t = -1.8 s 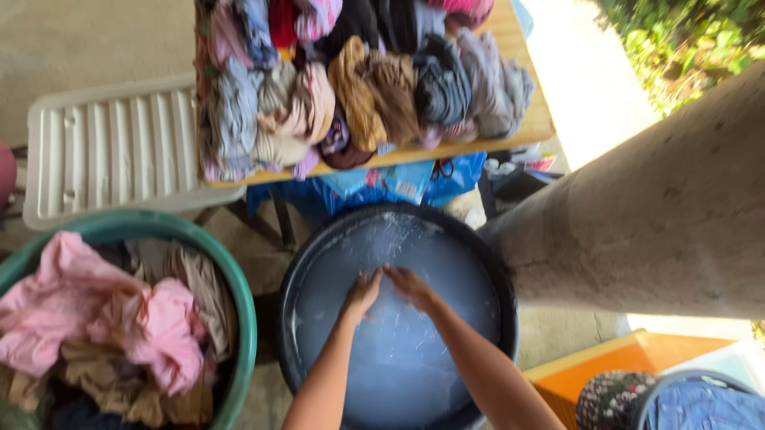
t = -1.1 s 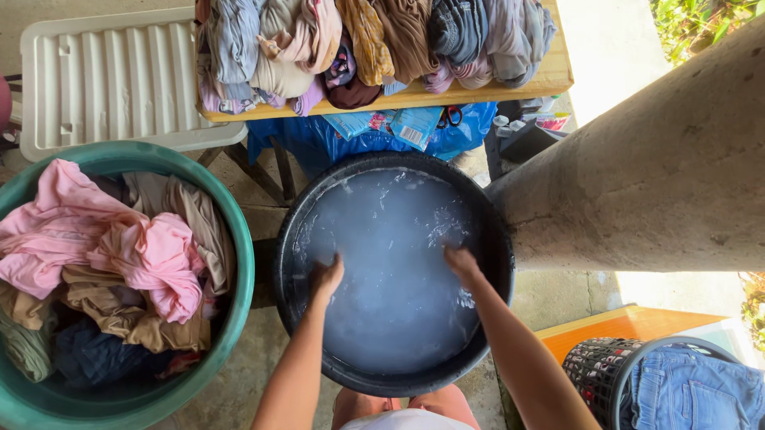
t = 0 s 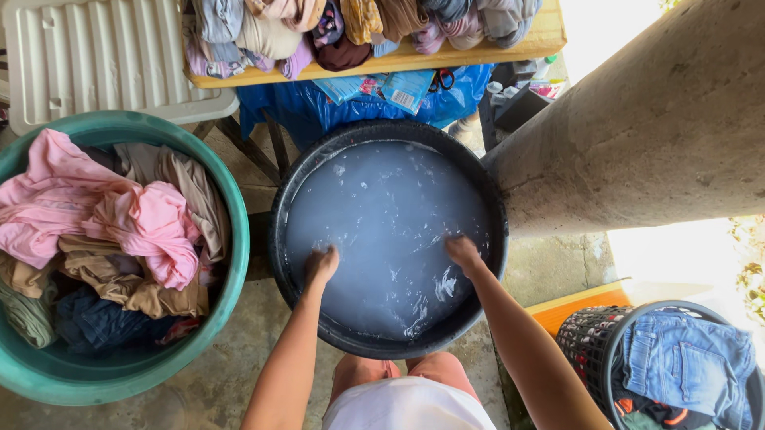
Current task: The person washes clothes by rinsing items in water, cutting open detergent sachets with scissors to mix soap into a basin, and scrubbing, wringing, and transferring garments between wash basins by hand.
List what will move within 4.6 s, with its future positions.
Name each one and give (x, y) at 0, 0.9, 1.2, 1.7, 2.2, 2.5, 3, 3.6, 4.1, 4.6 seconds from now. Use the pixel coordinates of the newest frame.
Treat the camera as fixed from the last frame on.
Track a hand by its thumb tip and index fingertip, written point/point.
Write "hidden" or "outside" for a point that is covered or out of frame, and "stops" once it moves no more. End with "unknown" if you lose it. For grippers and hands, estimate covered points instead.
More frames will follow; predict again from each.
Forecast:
left hand: (332, 241)/(325, 259) (376, 243)/(379, 249) (334, 213)/(332, 224) (358, 175)/(354, 198) (385, 231)/(376, 230) (342, 235)/(327, 232) (383, 250)/(383, 262) (417, 205)/(412, 201) (388, 201)/(386, 181) (315, 234)/(305, 218)
right hand: (437, 237)/(441, 240) (389, 234)/(389, 246) (418, 204)/(412, 202) (412, 179)/(410, 188) (408, 220)/(410, 220) (444, 225)/(447, 228) (411, 266)/(408, 269) (427, 207)/(425, 206) (432, 186)/(424, 178) (336, 212)/(331, 187)

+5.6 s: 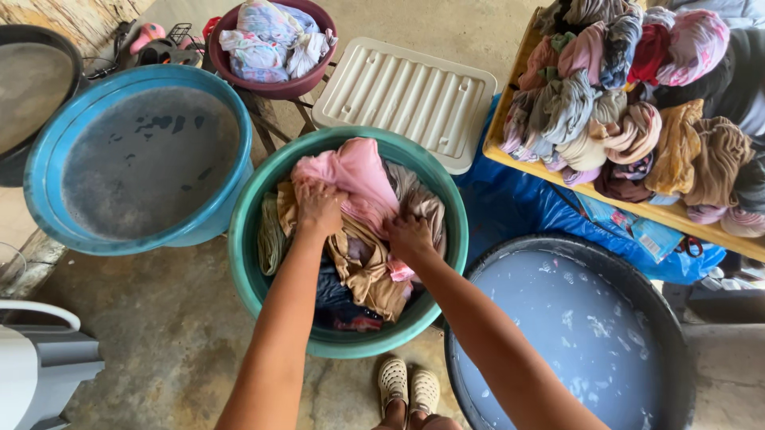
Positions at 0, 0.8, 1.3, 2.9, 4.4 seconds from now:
bright pink garment: (355, 185) (353, 189) (364, 163) (378, 167) (371, 201)
left hand: (334, 217)/(347, 191) (344, 225)/(354, 214) (328, 131)/(344, 124) (330, 202)/(353, 184) (395, 246)/(410, 244)
right hand: (395, 247)/(388, 224) (408, 270)/(399, 255) (371, 222)/(390, 195) (416, 142)/(425, 125) (351, 129)/(346, 144)

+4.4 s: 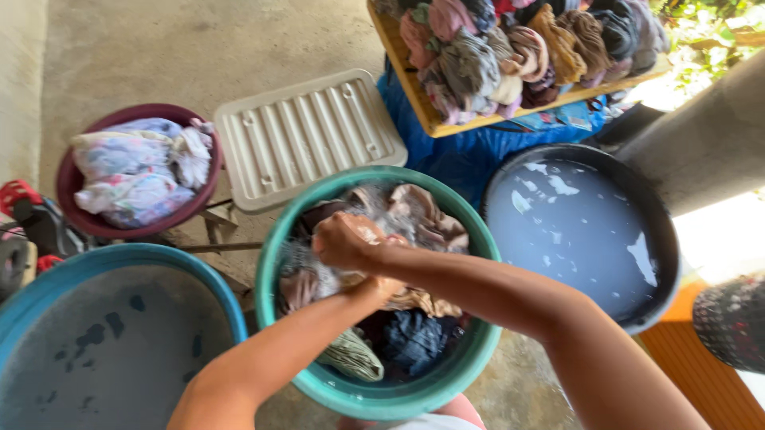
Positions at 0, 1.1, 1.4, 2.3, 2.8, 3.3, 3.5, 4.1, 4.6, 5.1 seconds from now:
bright pink garment: (368, 242) (558, 214) (553, 205) stops
tan garment: (421, 301) (404, 284) (402, 279) (364, 229) (378, 247) (372, 233) (381, 205) (371, 228) (402, 247) (383, 246)
left hand: (401, 261)/(411, 250) (361, 295)/(363, 260) (358, 256)/(360, 263) (310, 240)/(306, 239) (349, 277)/(351, 272) (372, 236)/(368, 237) (389, 196)/(381, 202) (329, 224)/(352, 224) (381, 235)/(381, 245) (353, 240)/(381, 242)
right hand: (350, 199)/(336, 214) (576, 182)/(576, 190) (471, 204)/(473, 186) (417, 196)/(400, 186) (397, 256)/(388, 256) (398, 251)/(383, 222) (376, 257)/(375, 220) (392, 240)/(369, 199) (428, 210)/(392, 222) (372, 249)/(375, 225)

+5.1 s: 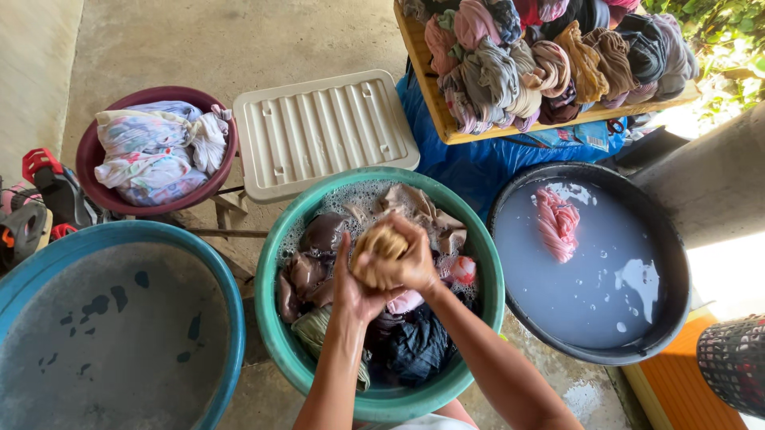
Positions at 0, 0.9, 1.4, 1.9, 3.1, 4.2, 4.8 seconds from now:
tan garment: (382, 248) (373, 250) (368, 261) (464, 201) (540, 213) stops
pale pink garment: (404, 301) (404, 301) (404, 301) (404, 301) (396, 271) (398, 242) (410, 225)
left hand: (353, 240)/(381, 245) (418, 279)/(407, 279) (396, 275)/(387, 280) (442, 194)/(428, 170) (378, 303)/(375, 281) (311, 225)/(308, 224) (405, 240)/(387, 228)
right hand: (370, 251)/(376, 227) (342, 246)/(345, 250) (343, 245)/(351, 248) (491, 167)/(470, 182) (403, 276)/(414, 274) (460, 199)/(477, 188) (427, 197)/(442, 189)

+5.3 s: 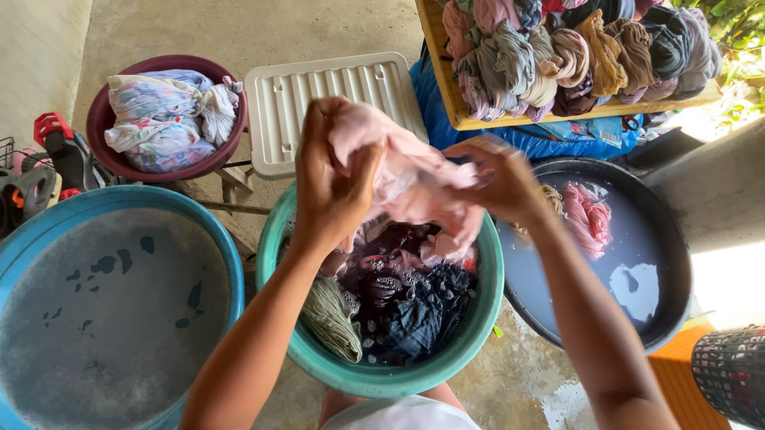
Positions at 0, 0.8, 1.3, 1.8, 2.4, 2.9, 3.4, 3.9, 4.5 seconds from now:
pale pink garment: (404, 173) (385, 230) (386, 238) (381, 203) (376, 212) (364, 205) (383, 223) (365, 218) (368, 215)
left hand: (370, 143)/(355, 122) (352, 245)/(338, 214) (358, 254)/(351, 250) (365, 143)/(366, 176) (301, 192)/(301, 207) (342, 202)/(364, 203) (344, 207)/(365, 200) (322, 217)/(373, 226) (374, 216)/(369, 216)
right hand: (442, 197)/(446, 153) (407, 238)/(404, 235) (402, 259)/(410, 259) (393, 269)/(389, 205) (444, 221)/(430, 168) (394, 197)/(378, 179) (435, 209)/(369, 199) (390, 202)/(385, 190) (404, 186)/(371, 190)

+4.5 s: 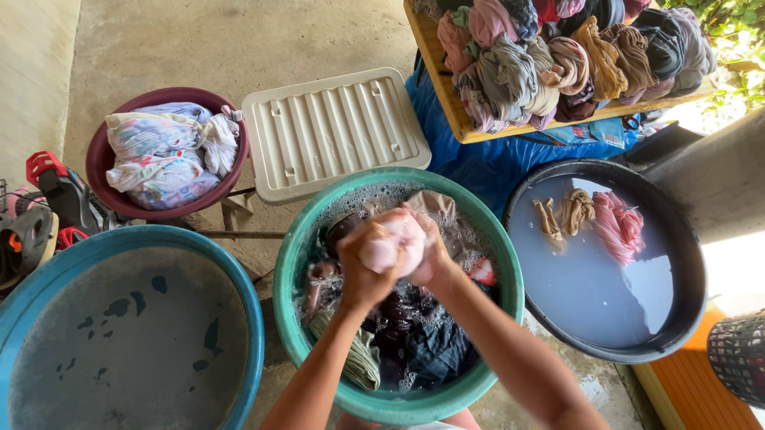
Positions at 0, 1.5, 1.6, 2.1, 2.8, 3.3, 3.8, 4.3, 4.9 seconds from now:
pale pink garment: (393, 242) (506, 242) (527, 229) (604, 270) (617, 306) stops
dark maroon garment: (397, 318) (397, 318) (397, 318) (397, 318) (394, 307) (392, 301) (423, 245) (465, 222) (480, 230)
left hand: (396, 240)/(392, 240) (507, 263)/(511, 263) (510, 220)/(508, 220) (522, 224)/(512, 230) (421, 229)/(418, 228) (367, 302)/(358, 275) (440, 273)/(396, 223) (433, 222)/(413, 210) (437, 209)/(410, 189)
right hand: (420, 204)/(387, 210) (505, 189)/(490, 202) (563, 191)/(536, 202) (664, 262)/(628, 260) (489, 239)/(483, 232) (395, 276)/(395, 265) (417, 198)/(423, 197) (522, 184)/(534, 180) (513, 204)/(466, 192)

